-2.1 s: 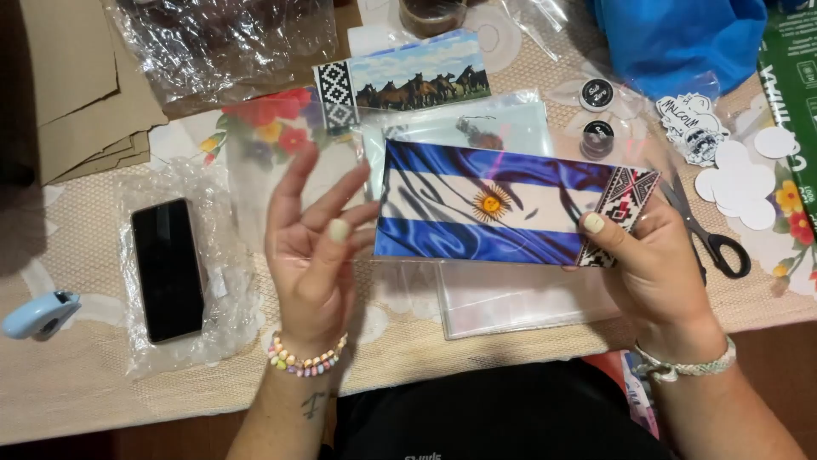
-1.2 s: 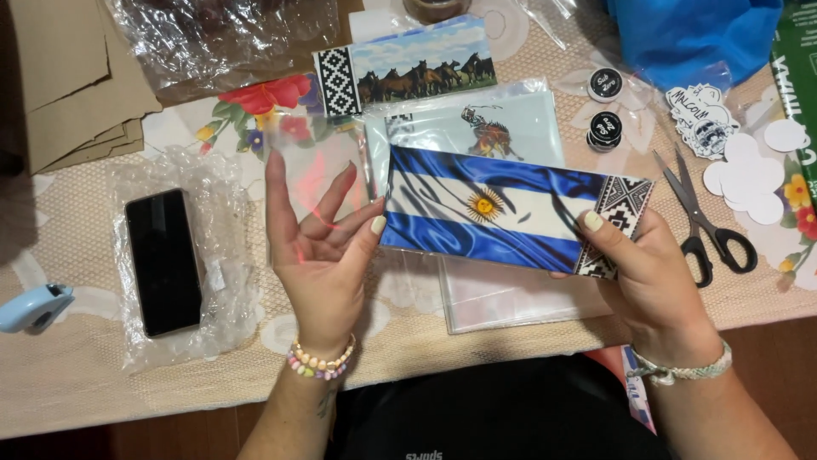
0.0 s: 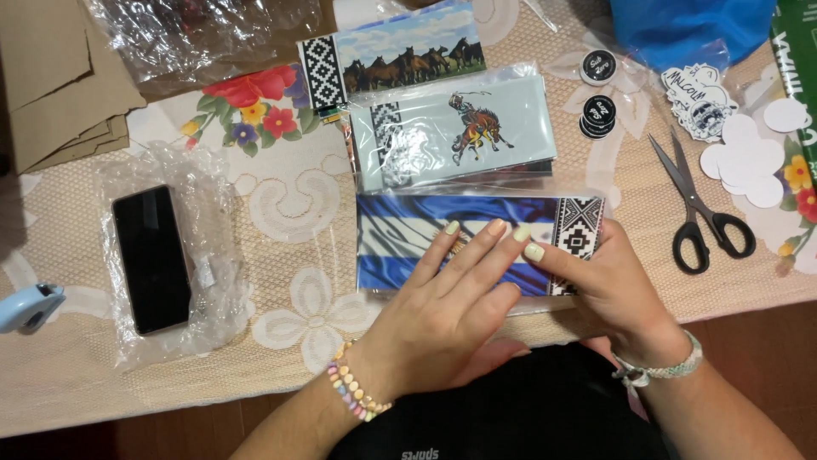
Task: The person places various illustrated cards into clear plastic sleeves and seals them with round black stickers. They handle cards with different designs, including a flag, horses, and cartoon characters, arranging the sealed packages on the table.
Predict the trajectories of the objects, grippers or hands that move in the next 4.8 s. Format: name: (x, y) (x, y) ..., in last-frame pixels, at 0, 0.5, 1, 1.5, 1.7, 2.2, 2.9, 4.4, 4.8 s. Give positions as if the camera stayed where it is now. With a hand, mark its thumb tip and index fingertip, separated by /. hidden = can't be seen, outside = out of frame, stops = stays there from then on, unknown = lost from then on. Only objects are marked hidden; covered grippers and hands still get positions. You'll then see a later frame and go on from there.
Argentine flag card in clear sleeve: (477, 243) (490, 255) (488, 256) (492, 263) (492, 262) (493, 270) stops
round black sticker: (599, 111) (599, 111) (599, 111) (602, 116) (605, 144) (534, 214) (526, 212) (505, 260) (581, 191)
left hand: (529, 341)/(509, 296) (505, 324)/(518, 272) (551, 279)/(538, 280) (525, 244)/(551, 239) (537, 246)/(537, 219) (523, 224)/(538, 200) (522, 222)/(534, 192) (524, 220)/(533, 206) (537, 242)/(547, 227)
right hand: (528, 245)/(523, 218) (558, 252)/(580, 195) (607, 150)/(607, 133) (603, 117)/(615, 100) (618, 142)/(627, 131) (552, 212)/(560, 191) (545, 212)/(534, 210) (517, 280)/(515, 279) (556, 235)/(602, 208)

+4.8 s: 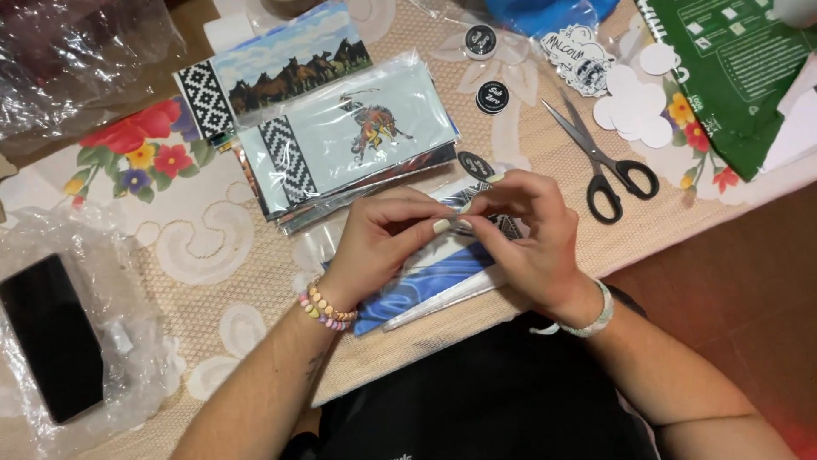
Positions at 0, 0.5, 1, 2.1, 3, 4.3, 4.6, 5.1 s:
Argentine flag card in clear sleeve: (440, 268) (440, 268) (421, 249) (417, 247) (421, 247) (428, 251) stops
round black sticker: (475, 166) (630, 64) (483, 220) (499, 203) (497, 203) (474, 222) stops
left hand: (447, 225)/(453, 208) (442, 218)/(446, 190) (472, 256)/(443, 266) (430, 279)/(444, 246) (436, 286)/(443, 251) (433, 287)/(436, 257) stops
right hand: (466, 215)/(498, 179) (595, 132)/(629, 96) (499, 245)/(502, 231) (494, 239)/(514, 212) (492, 243)/(507, 212) (543, 210)/(494, 220) (517, 246)/(490, 218) (476, 295)/(492, 209)

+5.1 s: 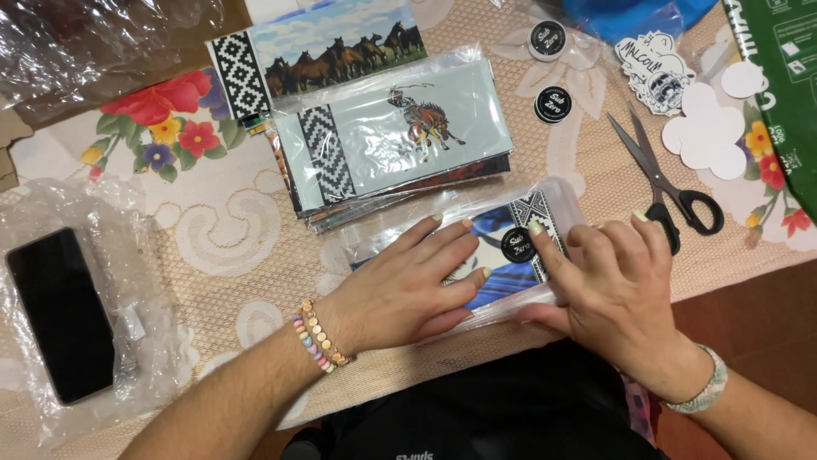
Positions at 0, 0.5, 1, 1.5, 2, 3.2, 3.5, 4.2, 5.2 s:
Argentine flag card in clear sleeve: (460, 264) (466, 269) (460, 264) (449, 156) (426, 131) (359, 142) (352, 182) (383, 109) (387, 136)
round black sticker: (518, 244) (521, 248) (526, 248) (523, 159) (511, 133) (441, 154) hidden hidden hidden
left hand: (468, 314)/(476, 281) (373, 272)/(346, 299) (369, 309)/(374, 284) (312, 176)/(316, 147) (287, 150)/(299, 138) (360, 201)/(370, 182) (292, 187)/(293, 180) (271, 154)/(270, 136) (462, 307)/(439, 288)
right hand: (513, 324)/(541, 232) (569, 240)/(576, 191) (560, 252)/(573, 185) (524, 146)/(532, 131) (575, 81)/(549, 103) (458, 128)/(467, 97) (458, 303)/(438, 253) (487, 100)/(485, 80) (515, 302)/(491, 247)

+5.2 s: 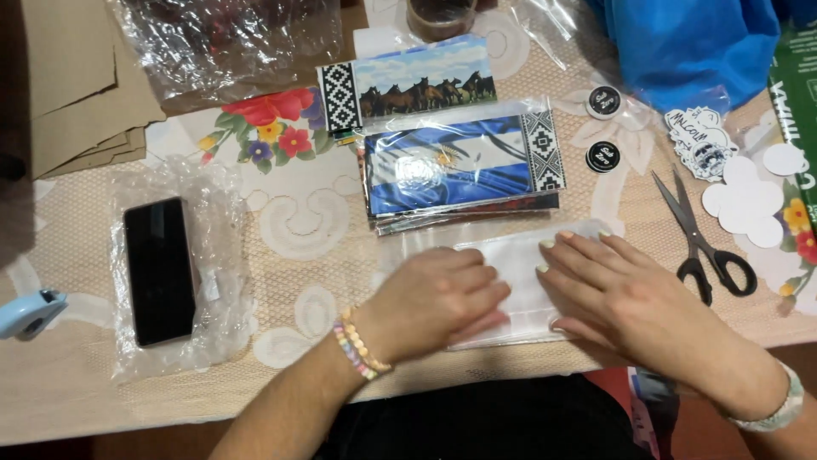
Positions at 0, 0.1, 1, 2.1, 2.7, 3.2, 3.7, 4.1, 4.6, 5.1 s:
horse herd card: (407, 83) (407, 83) (405, 87) (403, 71) (464, 44) (523, 154) (534, 205) (551, 205) (617, 118) (731, 315)
clear plastic sleeve: (517, 284) (517, 284) (514, 277) (496, 275) (509, 278) (516, 290) (522, 309) (521, 279) (513, 265) (505, 261)
left hand: (513, 316)/(491, 299) (502, 350)/(515, 308) (470, 262)/(477, 249) (442, 250)/(453, 209) (451, 248)/(464, 239) (452, 258)/(442, 223) (429, 271)/(439, 265) (437, 244)/(434, 231) (435, 229)/(433, 219) (534, 295)/(525, 296)
right hand: (555, 325)/(540, 272) (560, 326)/(552, 284) (454, 82)/(447, 49) (390, 55)/(393, 45) (463, 4)/(459, 2) (533, 219)/(520, 225) (565, 256)/(553, 252) (600, 192)/(650, 119) (683, 147)/(697, 127) (783, 236)/(794, 179)

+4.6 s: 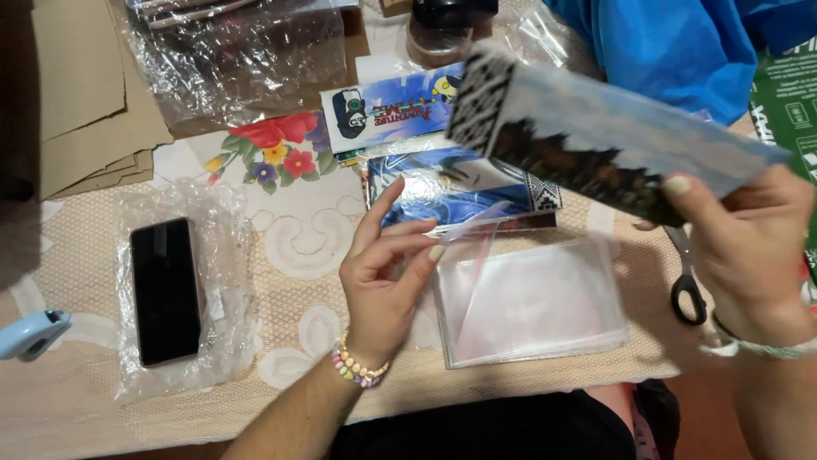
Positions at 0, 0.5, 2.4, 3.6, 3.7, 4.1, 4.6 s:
horse herd card: (606, 143) (723, 330) hidden hidden hidden hidden (697, 318)
left hand: (435, 249)/(433, 240) (531, 314)/(522, 315) (555, 280)/(536, 269) (554, 274)/(539, 265) (558, 273)/(540, 266) (563, 276)/(550, 268) (561, 274)/(561, 266)
right hand: (670, 171)/(682, 152) (769, 253)/(777, 198) unknown

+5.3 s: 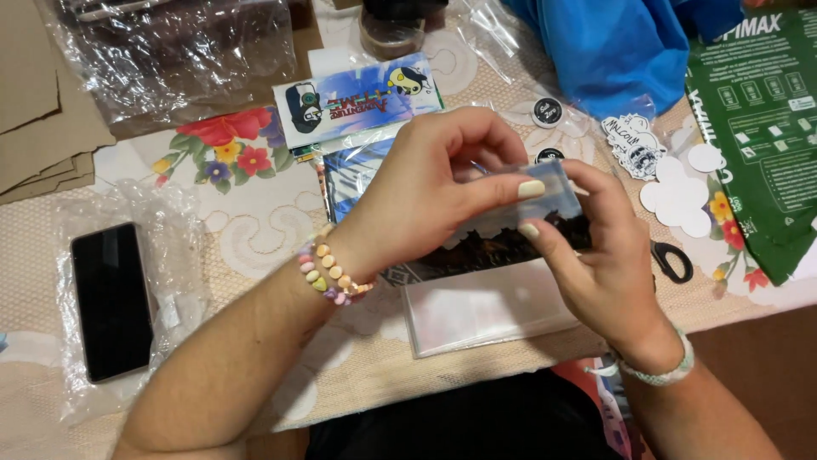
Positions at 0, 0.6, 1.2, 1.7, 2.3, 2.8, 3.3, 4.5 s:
horse herd card: (483, 233) (459, 225) (437, 237) (463, 246) (491, 255) (471, 266) (483, 289) (463, 290)
clear plastic sleeve: (472, 235) (466, 223) (515, 199) (529, 233) (543, 270) (430, 279) (465, 297) (449, 296)
left hand: (539, 187)/(520, 173) (444, 223)/(416, 222) (486, 225)/(482, 196) (468, 223)/(498, 155) (482, 226)/(490, 221) (427, 220)/(449, 197) (361, 388)/(366, 312) (397, 384)/(386, 332)
right hand: (533, 222)/(559, 167) (598, 179)/(581, 183) (602, 149)/(583, 151) unknown

